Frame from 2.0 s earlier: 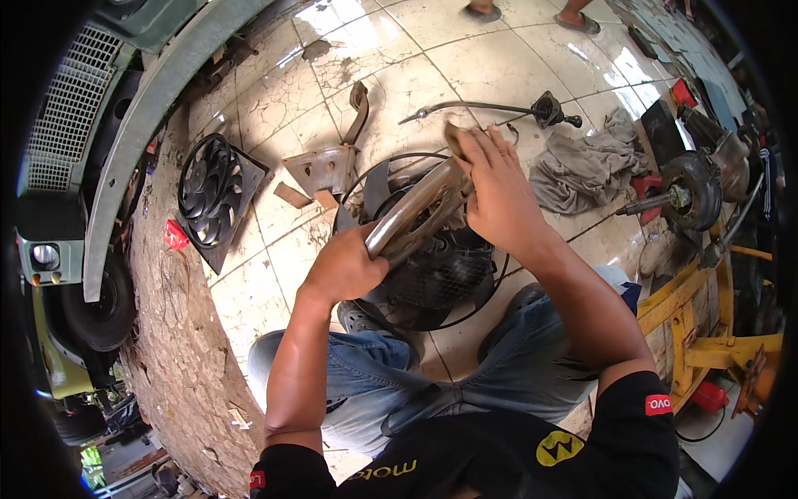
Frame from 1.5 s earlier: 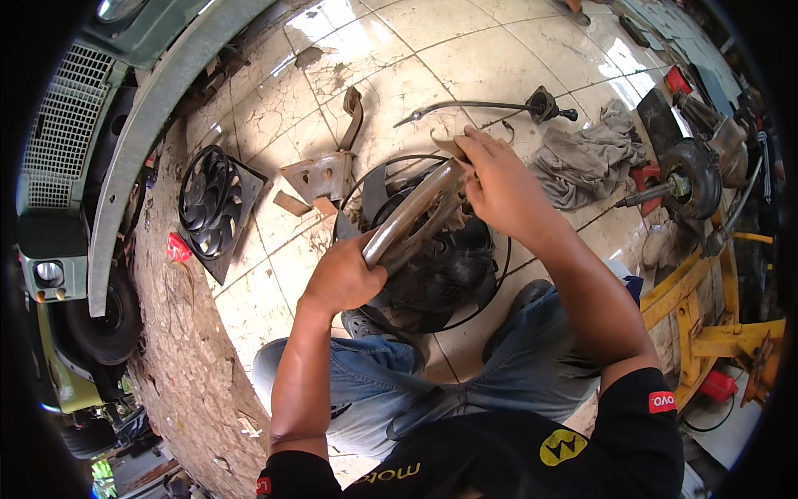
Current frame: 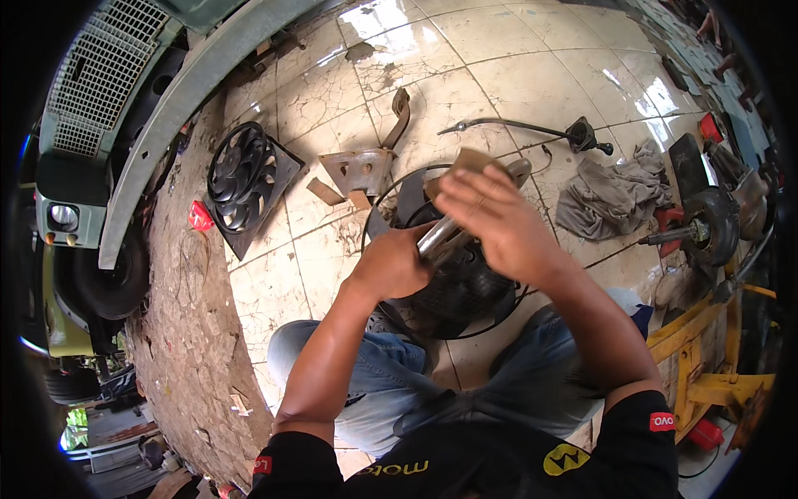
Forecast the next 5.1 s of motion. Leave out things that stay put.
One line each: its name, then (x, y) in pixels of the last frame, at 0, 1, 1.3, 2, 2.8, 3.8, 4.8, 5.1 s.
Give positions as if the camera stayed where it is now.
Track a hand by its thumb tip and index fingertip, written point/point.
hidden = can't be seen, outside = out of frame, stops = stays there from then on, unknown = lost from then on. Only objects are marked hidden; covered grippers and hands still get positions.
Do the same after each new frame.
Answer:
round metal clutch plate: (451, 227) (466, 224) (463, 228) (448, 239) (464, 218) (467, 219) (449, 222) (451, 225)
brown sandpaper piece: (466, 167) (489, 168) (486, 172) (482, 159) (495, 142) (501, 140) (495, 144) (503, 139)
left hand: (426, 266)/(443, 226) (432, 268)/(447, 225) (440, 268)/(439, 244) (431, 266)/(448, 221) (436, 265)/(434, 235) (440, 267)/(434, 243) (439, 263)/(435, 237) (430, 269)/(430, 245)
right hand: (485, 221)/(446, 200) (479, 188)/(490, 139) (472, 200)/(497, 136) (458, 231)/(468, 155) (475, 193)/(485, 149) (489, 175)/(500, 143) (468, 211)/(476, 158) (479, 188)/(487, 149)

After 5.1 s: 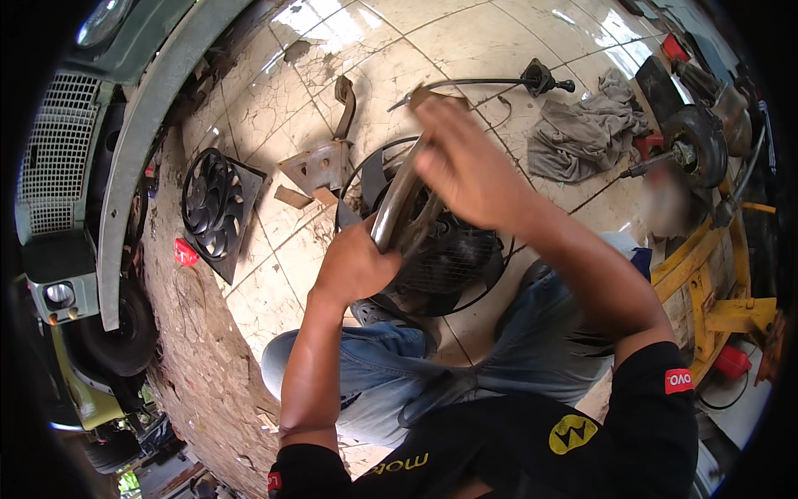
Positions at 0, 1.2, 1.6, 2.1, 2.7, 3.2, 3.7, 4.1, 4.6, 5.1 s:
round metal clutch plate: (407, 202) (409, 197) (408, 208) (418, 202) (410, 195) (412, 185) (400, 211) (417, 181) (399, 208) (407, 190)
brown sandpaper piece: (430, 100) (432, 101) (427, 120) (441, 106) (444, 91) (423, 93) (387, 142) (422, 91) (395, 135) (414, 96)
right hand: (414, 160)/(419, 115) (434, 121)/(415, 105) (433, 161)/(409, 132) (429, 114)/(428, 130) (419, 129)/(429, 101) (421, 154)/(411, 107) (402, 231)/(380, 175) (415, 157)/(410, 109) (412, 195)/(402, 148) (410, 169)/(411, 123)

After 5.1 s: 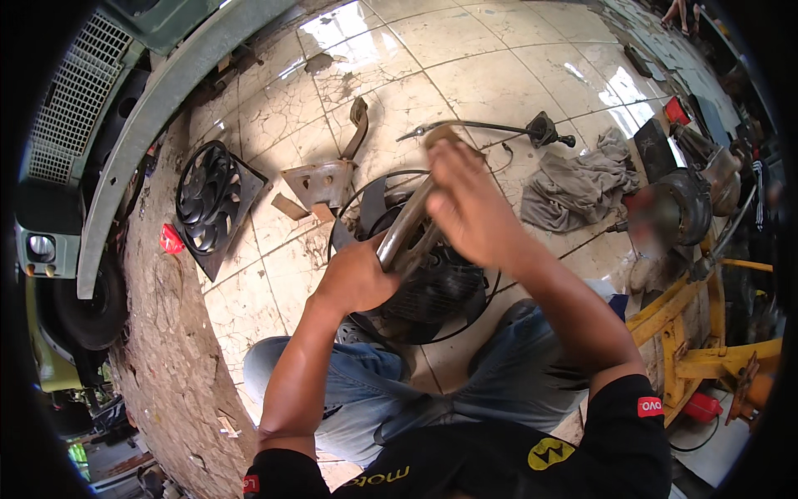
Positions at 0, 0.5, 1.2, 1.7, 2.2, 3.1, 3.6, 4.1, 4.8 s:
round metal clutch plate: (414, 220) (401, 226) (419, 227) (384, 235) (413, 225) (408, 232) (389, 247) (423, 228) (406, 239)
brown sandpaper piece: (441, 135) (434, 144) (463, 136) (421, 164) (454, 137) (443, 142) (419, 172) (449, 148) (459, 147)
left hand: (398, 268)/(394, 240) (389, 279)/(385, 250) (381, 280)/(385, 255) (379, 281)/(384, 257) (385, 275)/(388, 252) (394, 271)/(394, 246) (393, 276)/(396, 259) (400, 272)/(399, 251) (398, 271)/(398, 252)
right hand: (427, 201)/(432, 159) (424, 206)/(419, 162) (444, 164)/(440, 141) (392, 258)/(392, 182) (425, 175)/(432, 136) (420, 187)/(413, 127) (397, 262)/(387, 167) (429, 186)/(429, 136) (420, 210)/(425, 150)

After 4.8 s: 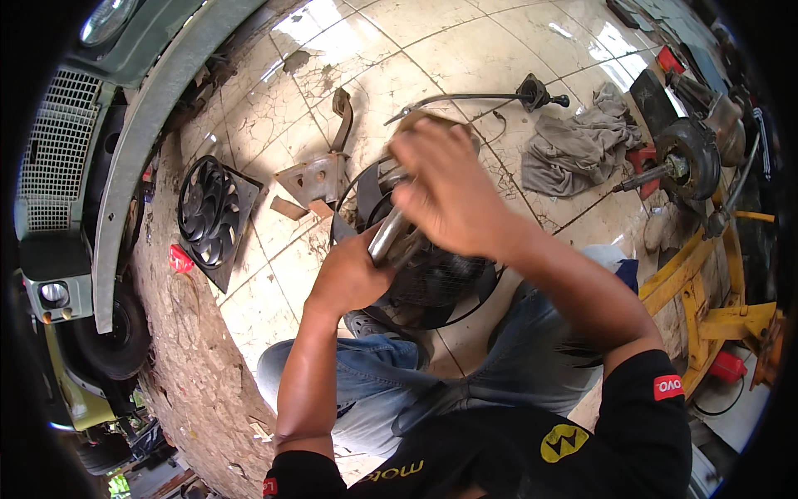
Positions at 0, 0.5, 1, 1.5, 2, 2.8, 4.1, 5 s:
round metal clutch plate: (397, 227) (387, 227) (382, 236) (409, 210) (381, 228) (413, 212) (413, 206) (391, 219)
brown sandpaper piece: (430, 124) (408, 132) (397, 153) (429, 118) (396, 138) (422, 122) (424, 113) (404, 132)
left hand: (392, 261)/(391, 241) (388, 266)/(389, 237) (391, 266)/(394, 232) (387, 260)/(384, 241) (388, 263)/(386, 235) (388, 270)/(388, 241) (387, 263)/(382, 240) (369, 271)/(363, 259)
right hand: (395, 198)/(398, 132) (390, 210)/(386, 152) (380, 238)/(378, 171) (413, 156)/(417, 120) (388, 221)/(386, 157) (405, 174)/(400, 135) (411, 154)/(412, 121) (416, 185)/(389, 146)

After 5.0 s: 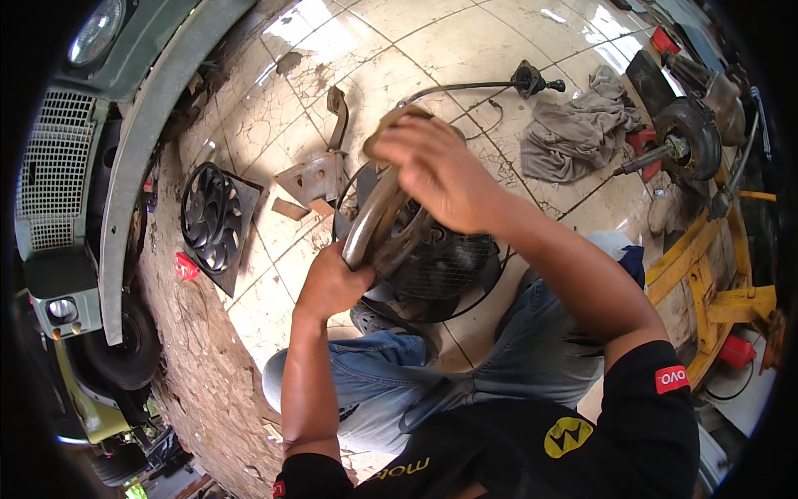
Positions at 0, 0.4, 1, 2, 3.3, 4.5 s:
round metal clutch plate: (389, 215) (403, 203) (385, 227) (406, 211) stops
brown sandpaper piece: (394, 126) (427, 110) (406, 113) (433, 103) (428, 107) (425, 128)
left hand: (369, 268)/(363, 256) (367, 267)/(363, 251) (375, 271)/(374, 247) (384, 261)/(380, 241) (388, 255)/(390, 223) (389, 266)/(360, 200)
right hand: (408, 178)/(381, 141) (425, 111)/(412, 113) (384, 191)/(378, 131) (387, 174)/(399, 104) (378, 214)/(380, 130) (401, 161)/(412, 147)

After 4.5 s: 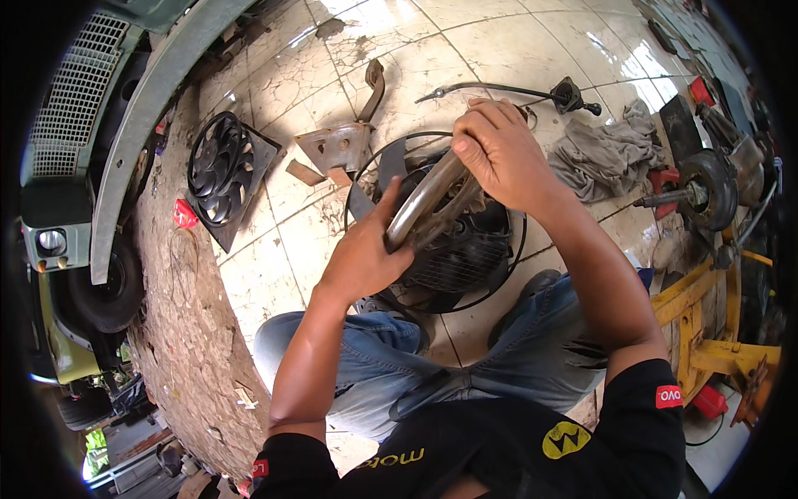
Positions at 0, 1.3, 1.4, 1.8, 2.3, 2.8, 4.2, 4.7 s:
round metal clutch plate: (436, 197) (409, 207) (427, 196) (426, 201) (415, 198) (410, 202) (418, 213) (427, 202)
brown sandpaper piece: (480, 117) (464, 132) (464, 108) (494, 130) (486, 129) (470, 130) (475, 146) (460, 131)
left hand: (410, 247)/(393, 176) (390, 241)/(392, 213) (392, 238)/(392, 210) (399, 231)/(399, 206) (396, 234)/(395, 207) (394, 233)/(378, 225) (389, 246)/(395, 210) (381, 247)/(385, 215)
right hand: (451, 144)/(461, 133) (419, 198)/(404, 133) (450, 135)/(440, 95) (435, 165)/(418, 103) (441, 165)/(428, 111) (429, 161)/(419, 119) (447, 162)/(427, 107) (463, 133)/(465, 89)

